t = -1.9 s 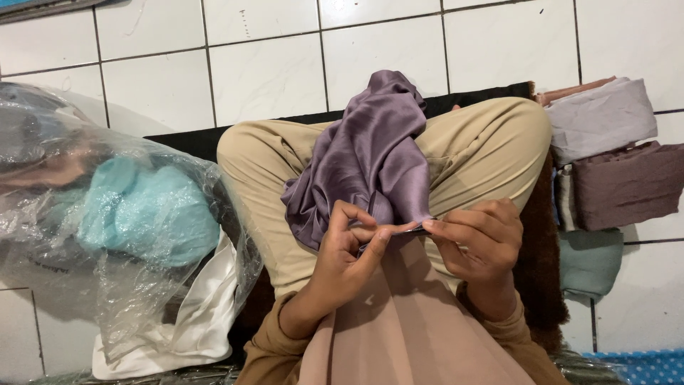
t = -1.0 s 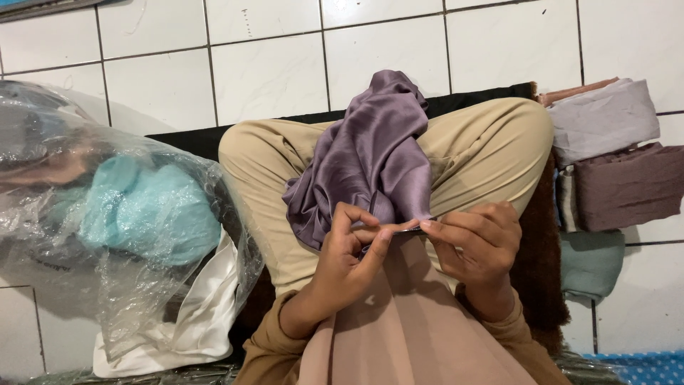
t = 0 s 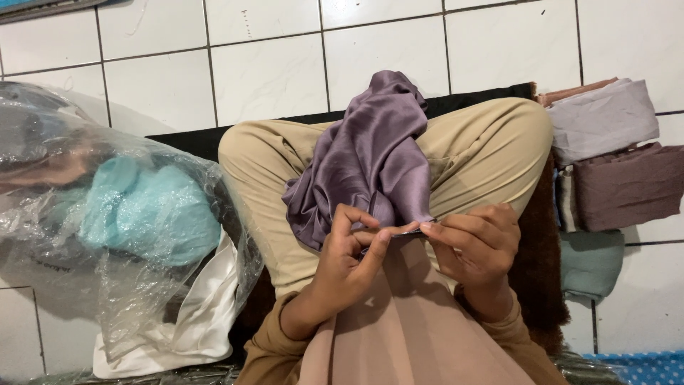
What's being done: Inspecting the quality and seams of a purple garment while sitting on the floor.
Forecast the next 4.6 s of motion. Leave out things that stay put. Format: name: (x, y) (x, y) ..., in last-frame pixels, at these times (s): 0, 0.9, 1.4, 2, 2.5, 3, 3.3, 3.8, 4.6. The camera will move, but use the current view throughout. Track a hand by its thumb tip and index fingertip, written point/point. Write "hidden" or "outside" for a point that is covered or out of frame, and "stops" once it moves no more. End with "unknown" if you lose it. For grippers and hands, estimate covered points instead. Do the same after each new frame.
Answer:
small metal thread snips: (420, 232) (420, 232) (420, 232) (440, 227) (432, 236) (462, 237) (457, 235) (433, 229) (429, 231)
left hand: (384, 236)/(374, 227) (386, 235)/(377, 225) (385, 234)/(378, 226) (384, 232)/(379, 224) (403, 233)/(395, 218) (392, 233)/(391, 228) (385, 235)/(369, 240) (384, 237)/(366, 237) (389, 241)/(374, 241)
right hand: (428, 215)/(422, 226) (427, 217)/(423, 227) (427, 216)/(422, 227) (415, 237)/(421, 213) (403, 222)/(414, 219) (423, 228)/(436, 224) (420, 222)/(433, 217) (430, 226)/(436, 222) (431, 224)/(434, 227)

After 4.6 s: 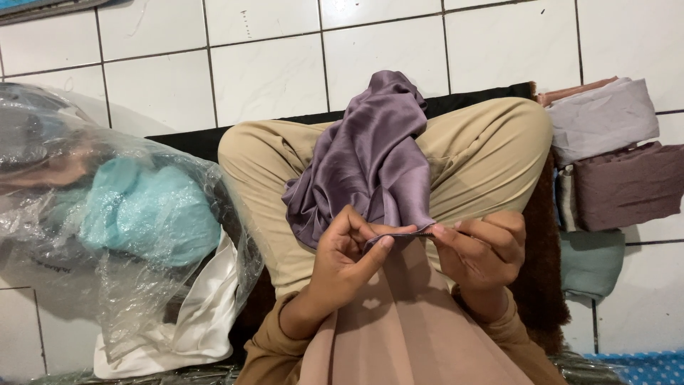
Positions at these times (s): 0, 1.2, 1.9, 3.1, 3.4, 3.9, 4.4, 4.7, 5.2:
left hand: (389, 241)/(374, 241) (390, 241)/(372, 225) (377, 229)/(362, 218) (388, 232)/(362, 226) (390, 235)/(364, 227) stops
right hand: (431, 224)/(434, 228) (435, 221)/(434, 230) (419, 228)/(415, 224) (425, 230)/(443, 209) (429, 226)/(431, 225) stops

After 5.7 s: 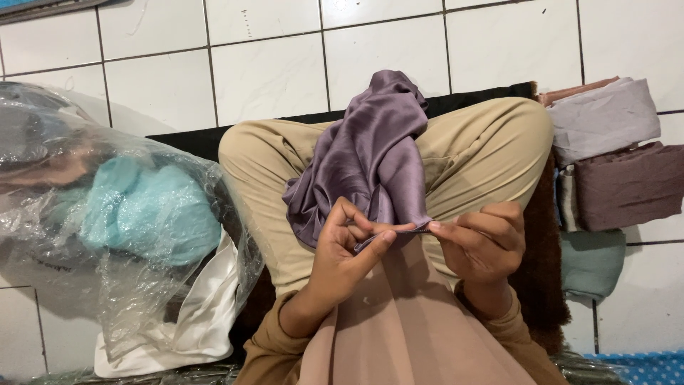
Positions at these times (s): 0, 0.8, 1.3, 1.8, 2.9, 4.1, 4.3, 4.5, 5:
small metal thread snips: (425, 229) (432, 230) (442, 228) (444, 223) (429, 231) stops
left hand: (390, 237)/(367, 226) (391, 237)/(368, 224) (371, 218)/(373, 209) (388, 229)/(378, 213) (393, 234)/(379, 224) (392, 237)/(379, 227) (395, 237)/(383, 227) (396, 237)/(382, 226) (400, 237)/(386, 225)
right hand: (430, 220)/(430, 225) (429, 225)/(436, 217) (416, 222)/(419, 233) (416, 224)/(420, 211) (430, 229)/(432, 227) (432, 229)/(432, 229) (434, 231)/(436, 230) (429, 230)/(431, 230) (439, 223)/(431, 230)

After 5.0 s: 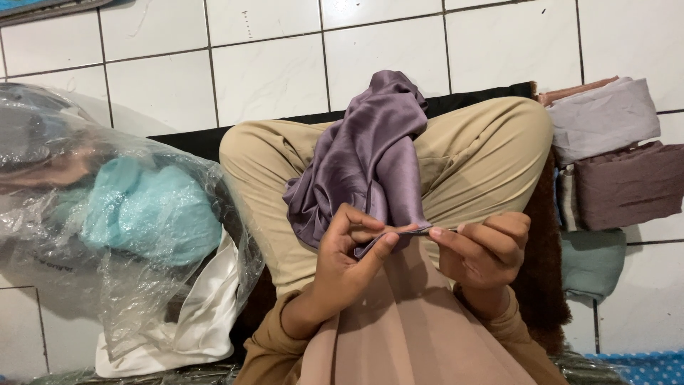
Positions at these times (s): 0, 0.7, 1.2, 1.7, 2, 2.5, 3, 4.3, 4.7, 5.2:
small metal thread snips: (427, 232) (450, 231) (430, 226) stops
left hand: (401, 237)/(386, 225) (382, 227)/(367, 215) (386, 231)/(366, 220) (386, 231)/(366, 221) (388, 232)/(368, 221) (388, 234)/(370, 223) (391, 232)/(374, 221) (388, 236)/(372, 229) stops
right hand: (439, 223)/(431, 230) (421, 227)/(422, 232) (429, 224)/(433, 217) (431, 220)/(432, 222) (434, 219)/(434, 223) (432, 219)/(431, 227) stops

